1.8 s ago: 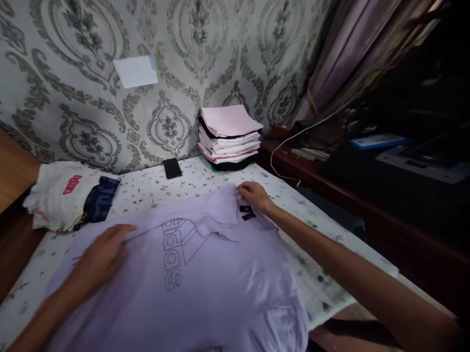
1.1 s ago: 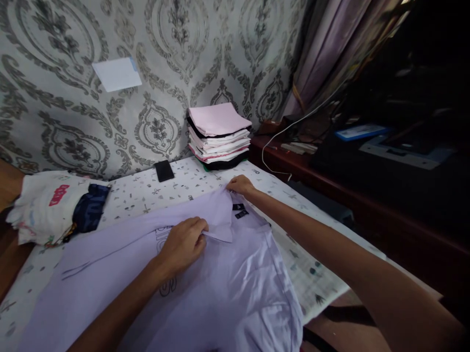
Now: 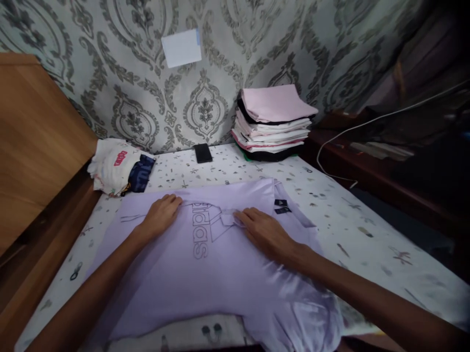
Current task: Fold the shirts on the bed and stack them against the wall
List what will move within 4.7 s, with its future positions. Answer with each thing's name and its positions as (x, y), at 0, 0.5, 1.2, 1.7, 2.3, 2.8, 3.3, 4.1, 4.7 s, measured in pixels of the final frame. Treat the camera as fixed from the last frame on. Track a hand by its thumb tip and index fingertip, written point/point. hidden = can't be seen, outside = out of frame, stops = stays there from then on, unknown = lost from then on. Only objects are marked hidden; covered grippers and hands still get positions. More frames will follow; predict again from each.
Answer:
left hand: (174, 208)/(180, 206) (164, 212)/(172, 209) (113, 216)/(124, 213) (127, 196)/(126, 197) (158, 205)/(157, 193) (156, 204)/(156, 194) (145, 209)/(146, 198) (165, 200)/(163, 192) (253, 183)/(260, 184)
right hand: (247, 227)/(236, 226) (242, 221)/(241, 224) (242, 200)/(239, 190) (249, 191)/(248, 181) (242, 200)/(238, 188) (243, 244)/(232, 218) (279, 180)/(271, 174) (275, 180)/(268, 178) (275, 191)/(273, 192)

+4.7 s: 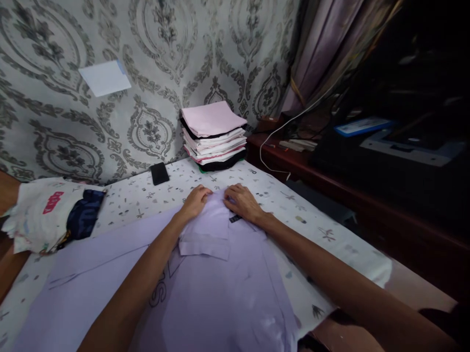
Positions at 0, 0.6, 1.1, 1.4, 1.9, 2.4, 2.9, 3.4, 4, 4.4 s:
lavender Adidas T-shirt: (173, 284) (170, 294) (167, 293) (162, 284) (155, 303) (131, 301) (155, 266) (156, 269) (163, 261) (154, 267)
left hand: (206, 196)/(213, 196) (228, 231)/(225, 209) (160, 342)/(164, 283) outside/(67, 326) outside outside/(13, 339) (86, 277)/(89, 264) (189, 220)/(182, 216) (194, 215)/(189, 215) (184, 210)/(187, 211)
right hand: (225, 200)/(224, 201) (223, 199)/(219, 195) (241, 207)/(238, 198) (319, 332)/(300, 317) outside (243, 246)/(242, 250) (259, 237)/(255, 235) (261, 245)/(261, 239) (264, 243)/(265, 249) (264, 243)/(266, 250)

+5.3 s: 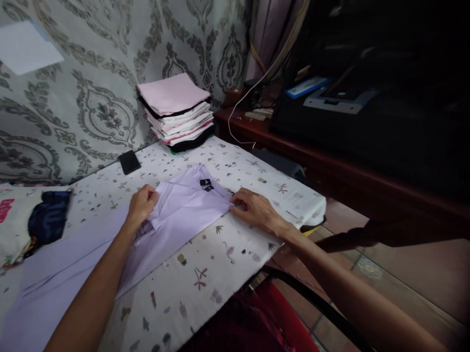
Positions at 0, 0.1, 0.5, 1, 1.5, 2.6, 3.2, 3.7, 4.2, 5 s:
lavender Adidas T-shirt: (140, 246) (139, 246) (130, 249) (132, 247) (132, 252) (141, 239) (127, 238) (131, 237) (140, 235) (154, 223)
left hand: (155, 194)/(154, 197) (154, 195)/(154, 198) (152, 200)/(153, 200) (147, 205)/(148, 208) (144, 217)/(143, 211) (18, 295)/(29, 282) (35, 308)/(40, 286) (15, 291)/(18, 297) (28, 278)/(24, 293) (93, 224)/(103, 220)
right hand: (234, 206)/(232, 207) (234, 204)/(233, 208) (234, 204)/(233, 206) (230, 202)/(232, 205) (165, 216)/(160, 213) (141, 228)/(136, 217) (42, 319)/(51, 285) (40, 316)/(46, 283) (36, 313)/(40, 282) (129, 201)/(106, 211)

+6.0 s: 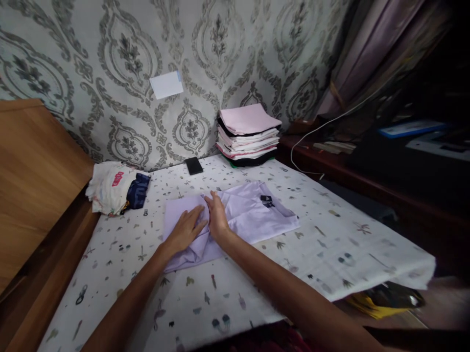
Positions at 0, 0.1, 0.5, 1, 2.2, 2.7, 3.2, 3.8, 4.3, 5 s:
lavender Adidas T-shirt: (229, 217) (233, 218) (224, 226) (223, 221) (222, 222) (223, 218) (221, 216) (223, 215) (222, 215) (221, 221)
left hand: (206, 221)/(206, 209) (208, 223)/(208, 211) (199, 226)/(193, 237) (177, 250)/(177, 247) (204, 259)/(203, 257) (205, 247)/(206, 252) (207, 249)/(209, 255) (209, 259)/(208, 261) (185, 248)/(184, 256) (210, 274)/(214, 256)
right hand: (214, 192)/(210, 190) (213, 191)/(210, 188) (211, 197)/(205, 200) (209, 260)/(201, 247) (230, 243)/(222, 246) (222, 239)/(220, 243) (215, 234)/(215, 239) (213, 222)/(219, 232) (201, 242)/(198, 234) (194, 209)/(192, 205)

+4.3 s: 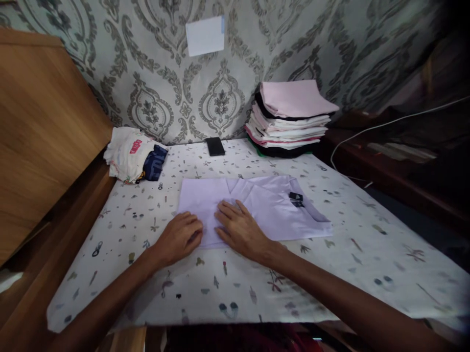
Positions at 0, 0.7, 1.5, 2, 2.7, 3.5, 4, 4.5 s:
lavender Adidas T-shirt: (246, 205) (242, 211) (239, 214) (241, 213) (242, 213) (246, 210) (278, 211) (286, 209)
left hand: (201, 231)/(199, 238) (224, 262)/(231, 245) (222, 245)/(222, 247) (221, 241)/(225, 243) (227, 248)/(225, 250) (187, 204)/(179, 204) (276, 177)/(271, 175) (317, 191)/(304, 177)
right hand: (217, 227)/(214, 219) (212, 193)/(209, 187) (212, 193)/(208, 187) (211, 193)/(208, 186) (212, 193)/(208, 186) (216, 181)/(213, 174) (276, 172)/(241, 172) unknown

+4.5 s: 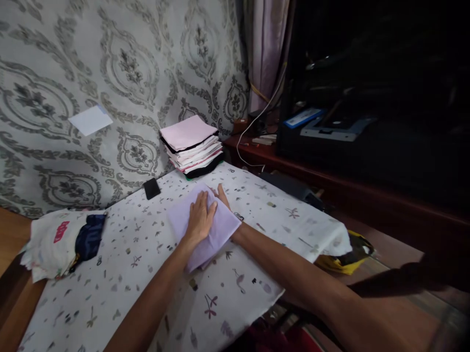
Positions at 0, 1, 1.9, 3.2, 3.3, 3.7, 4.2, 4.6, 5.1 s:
left hand: (214, 202)/(209, 192) (200, 257)/(202, 258) (192, 235)/(193, 221) (160, 219)/(160, 225) (169, 243)/(167, 250) (185, 275)/(189, 280) (186, 282)/(186, 286) (187, 276)/(187, 277) (190, 251)/(188, 252)

